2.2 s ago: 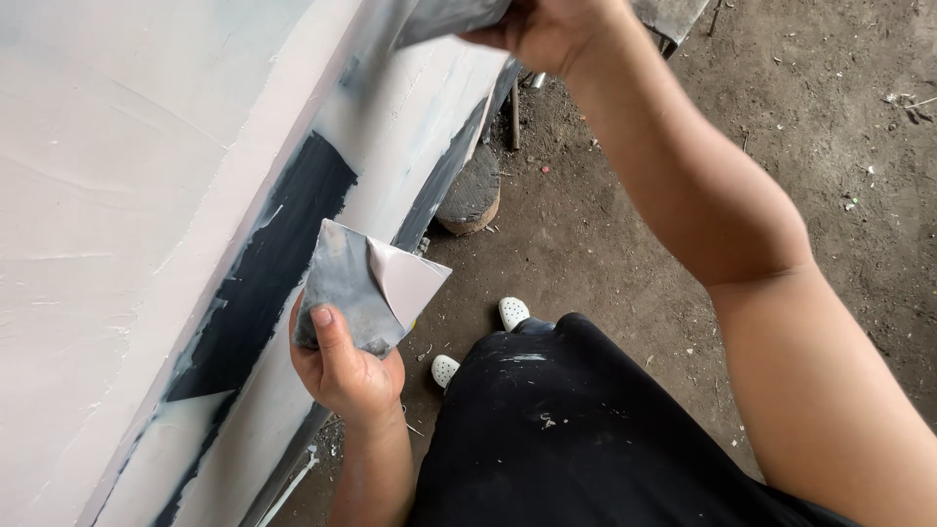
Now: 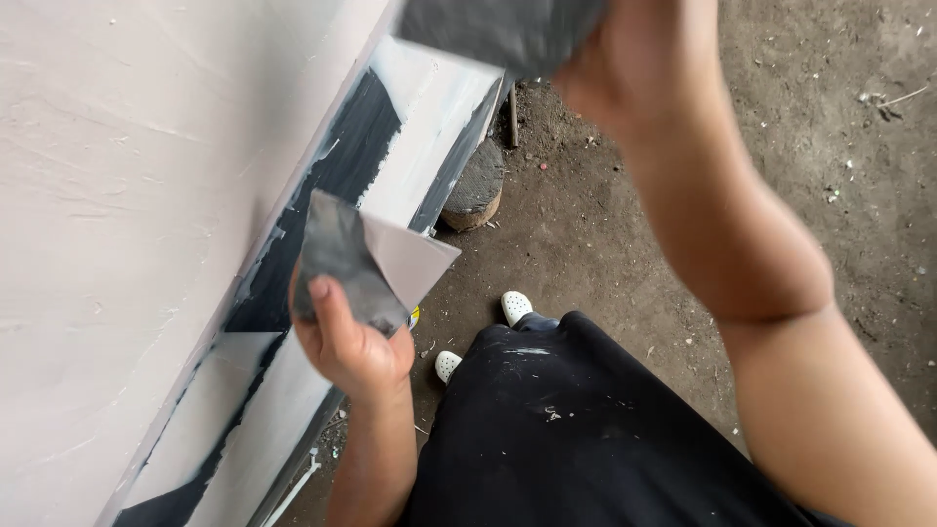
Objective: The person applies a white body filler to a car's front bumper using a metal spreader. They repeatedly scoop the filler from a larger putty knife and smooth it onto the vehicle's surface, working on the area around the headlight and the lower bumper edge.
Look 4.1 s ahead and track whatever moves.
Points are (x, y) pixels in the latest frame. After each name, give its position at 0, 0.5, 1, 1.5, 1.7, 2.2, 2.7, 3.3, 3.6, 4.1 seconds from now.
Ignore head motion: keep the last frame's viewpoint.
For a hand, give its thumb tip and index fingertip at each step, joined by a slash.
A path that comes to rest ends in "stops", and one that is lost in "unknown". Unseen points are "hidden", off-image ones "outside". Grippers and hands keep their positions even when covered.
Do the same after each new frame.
metal putty knife with filler blob: (369, 266) (406, 257) (388, 281) (416, 287) (484, 271) (453, 248) (509, 217) (575, 220) (577, 165) (658, 149)
flat metal spreader: (498, 29) (508, 203) (484, 282) (532, 239) (516, 265) (593, 188) (581, 196) (585, 132) (546, 80) (579, 135)
left hand: (321, 284)/(332, 242) (383, 271)/(388, 242) (365, 301)/(357, 265) (365, 293)/(371, 260) (433, 274)/(447, 259) (401, 263)/(411, 229) (464, 223)/(472, 209) (532, 210)/(547, 196) (528, 177)/(548, 151) (614, 229)/(568, 168)
right hand: (554, 21)/outside (536, 254)/(494, 222) (516, 326)/(466, 316) (529, 283)/(512, 242) (575, 301)/(548, 247) (626, 209)/(595, 156) (647, 222)/(600, 191) (660, 133)/(603, 139) (601, 252)/(584, 231) (680, 210)/(693, 198)

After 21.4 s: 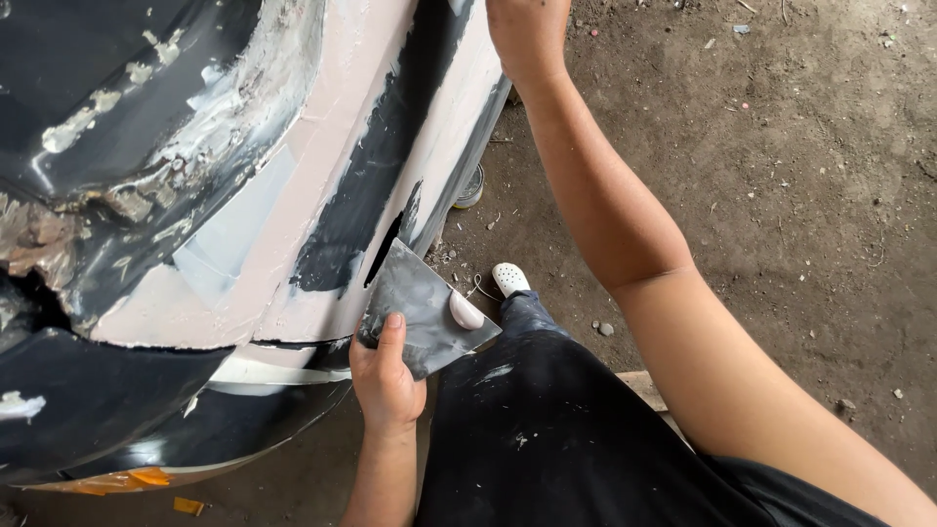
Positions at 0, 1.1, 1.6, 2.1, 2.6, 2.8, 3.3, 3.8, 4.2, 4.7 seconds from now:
metal putty knife with filler blob: (422, 310) (425, 320) (412, 326) (400, 340) (395, 345) (394, 347) (395, 351) (389, 354) (386, 354) (367, 375)
flat metal spreader: hidden (501, 11) (469, 26) (440, 61) (412, 92) (398, 112) (397, 142) (398, 154) (395, 160) (358, 197)
left hand: (395, 316)/(395, 284) (395, 323)/(401, 297) (381, 332)/(388, 306) (369, 348)/(375, 317) (362, 353)/(364, 322) (363, 356)/(365, 325) (364, 365)/(361, 331) (354, 367)/(346, 329) (353, 368)/(350, 335) (334, 392)/(330, 355)

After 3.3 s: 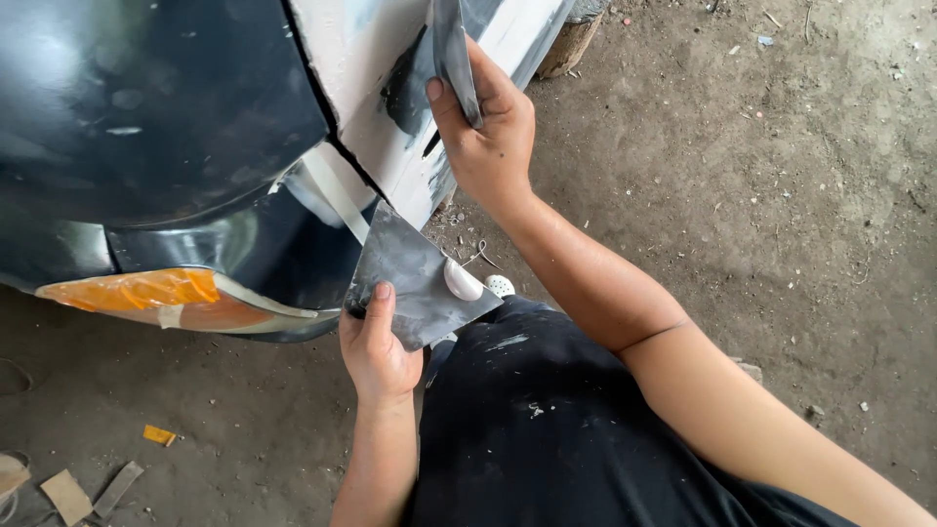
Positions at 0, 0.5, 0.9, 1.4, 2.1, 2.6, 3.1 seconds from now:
metal putty knife with filler blob: (416, 280) (410, 281) (407, 282) (385, 300) (306, 350) (351, 344) (404, 283)
flat metal spreader: (454, 59) (454, 69) (451, 75) (407, 108) (388, 413) (420, 345) (512, 276)
left hand: (384, 287)/(383, 256) (375, 287)/(369, 251) (374, 289)/(372, 258) (351, 311)/(349, 276) (267, 359)/(268, 320) (344, 363)/(337, 331) (370, 300)/(364, 271)
right hand: (432, 84)/(446, 33) (435, 98)/(449, 47) (425, 109)/(445, 53) (380, 150)/(407, 88) (404, 420)/(363, 406) (447, 372)/(390, 368) (521, 292)/(483, 276)

